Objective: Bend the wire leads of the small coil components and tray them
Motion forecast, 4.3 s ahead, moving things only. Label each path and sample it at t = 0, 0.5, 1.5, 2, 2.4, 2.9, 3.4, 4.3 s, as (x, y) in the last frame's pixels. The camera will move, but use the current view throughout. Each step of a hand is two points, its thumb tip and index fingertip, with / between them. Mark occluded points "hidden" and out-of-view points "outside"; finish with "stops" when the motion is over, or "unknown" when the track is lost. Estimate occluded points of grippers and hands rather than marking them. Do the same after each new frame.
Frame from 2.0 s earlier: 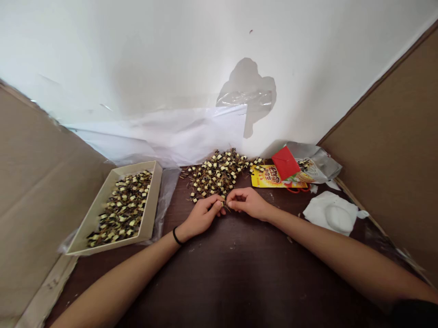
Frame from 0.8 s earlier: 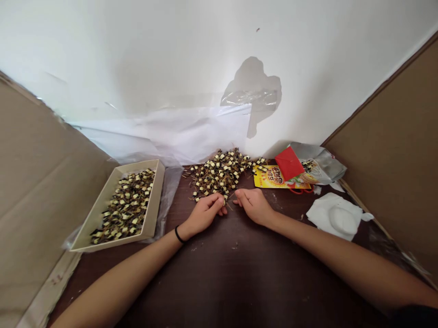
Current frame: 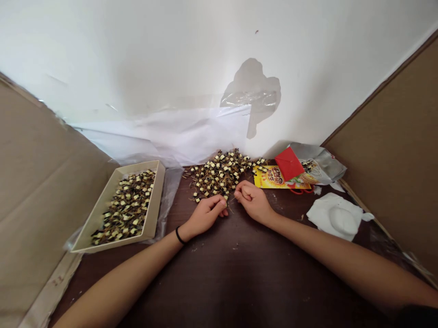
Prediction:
small yellow coil component with wire leads: (227, 203) (227, 203) (226, 205) (234, 215) stops
left hand: (228, 201)/(227, 213) (228, 201)/(227, 213) (228, 203)/(228, 214) (234, 219)/(239, 212) (236, 233)/(221, 254) (209, 236)/(215, 230) (199, 218)/(200, 205) outside
right hand: (236, 192)/(251, 201) (234, 195)/(241, 198) (245, 197)/(241, 200) (240, 186)/(237, 182) (230, 217)/(213, 208) (212, 219)/(210, 227) (216, 208)/(198, 223) outside/(161, 317)

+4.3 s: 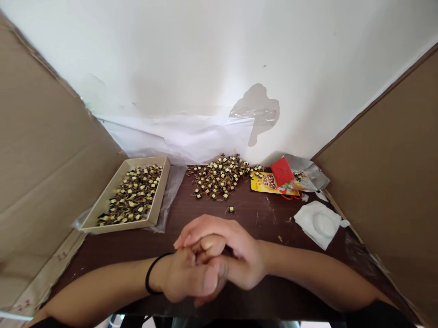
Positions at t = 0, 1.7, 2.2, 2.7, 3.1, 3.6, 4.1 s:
left hand: (226, 292)/(203, 280) (245, 293)/(264, 235) (240, 275)/(255, 224) (240, 307)/(259, 233) (235, 256)/(250, 212) unknown
right hand: (213, 271)/(184, 254) (247, 276)/(229, 315) (203, 270)/(202, 326) (234, 257)/outside (250, 216)/(213, 258) (235, 298)/(200, 296) (234, 257)/(228, 253)

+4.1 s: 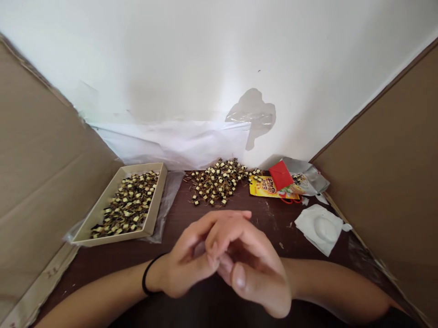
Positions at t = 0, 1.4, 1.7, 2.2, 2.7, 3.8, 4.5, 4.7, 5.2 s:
small yellow coil component with wire leads: (231, 215) (231, 215) (231, 214) (226, 203) stops
right hand: (231, 281)/(224, 274) (248, 203)/(244, 202) (244, 204)/(236, 202) (229, 205)/(227, 196) (226, 207)/(225, 201) (229, 205)/(222, 201) (228, 206)/(224, 202) (227, 207)/(223, 203) (229, 203)/(226, 202)

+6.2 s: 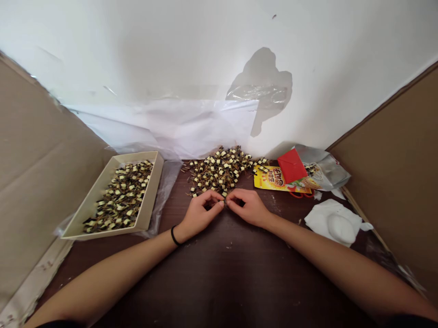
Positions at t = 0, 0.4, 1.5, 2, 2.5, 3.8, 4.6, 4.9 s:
right hand: (228, 201)/(227, 206) (228, 200)/(228, 205) (230, 201)/(227, 206) (229, 204)/(224, 208) (230, 194)/(229, 184) (226, 207)/(223, 198) (235, 190)/(233, 185) (229, 201)/(225, 196)

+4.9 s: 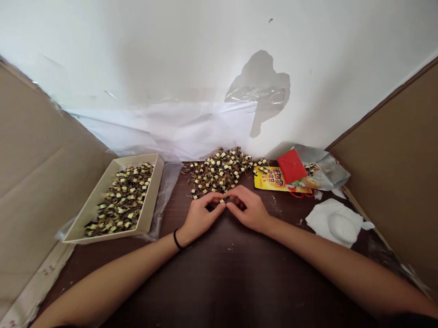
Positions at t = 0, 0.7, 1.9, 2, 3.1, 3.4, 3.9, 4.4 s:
right hand: (229, 202)/(225, 197) (228, 201)/(227, 208) (227, 201)/(229, 207) (227, 201)/(229, 207) (227, 202)/(230, 208) (227, 202)/(229, 208) (230, 197)/(227, 195) (227, 203)/(227, 206)

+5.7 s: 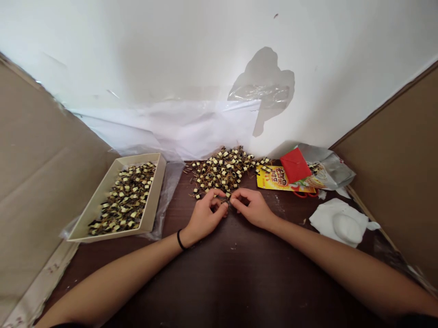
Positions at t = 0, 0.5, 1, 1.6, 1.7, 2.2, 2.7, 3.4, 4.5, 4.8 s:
right hand: (230, 199)/(232, 204) (230, 200)/(232, 206) (230, 201)/(231, 207) (230, 203)/(232, 208) (231, 203)/(232, 209) (231, 201)/(232, 205) (230, 207)/(228, 203) (228, 203)/(222, 201) (228, 206)/(225, 196) (230, 204)/(224, 199)

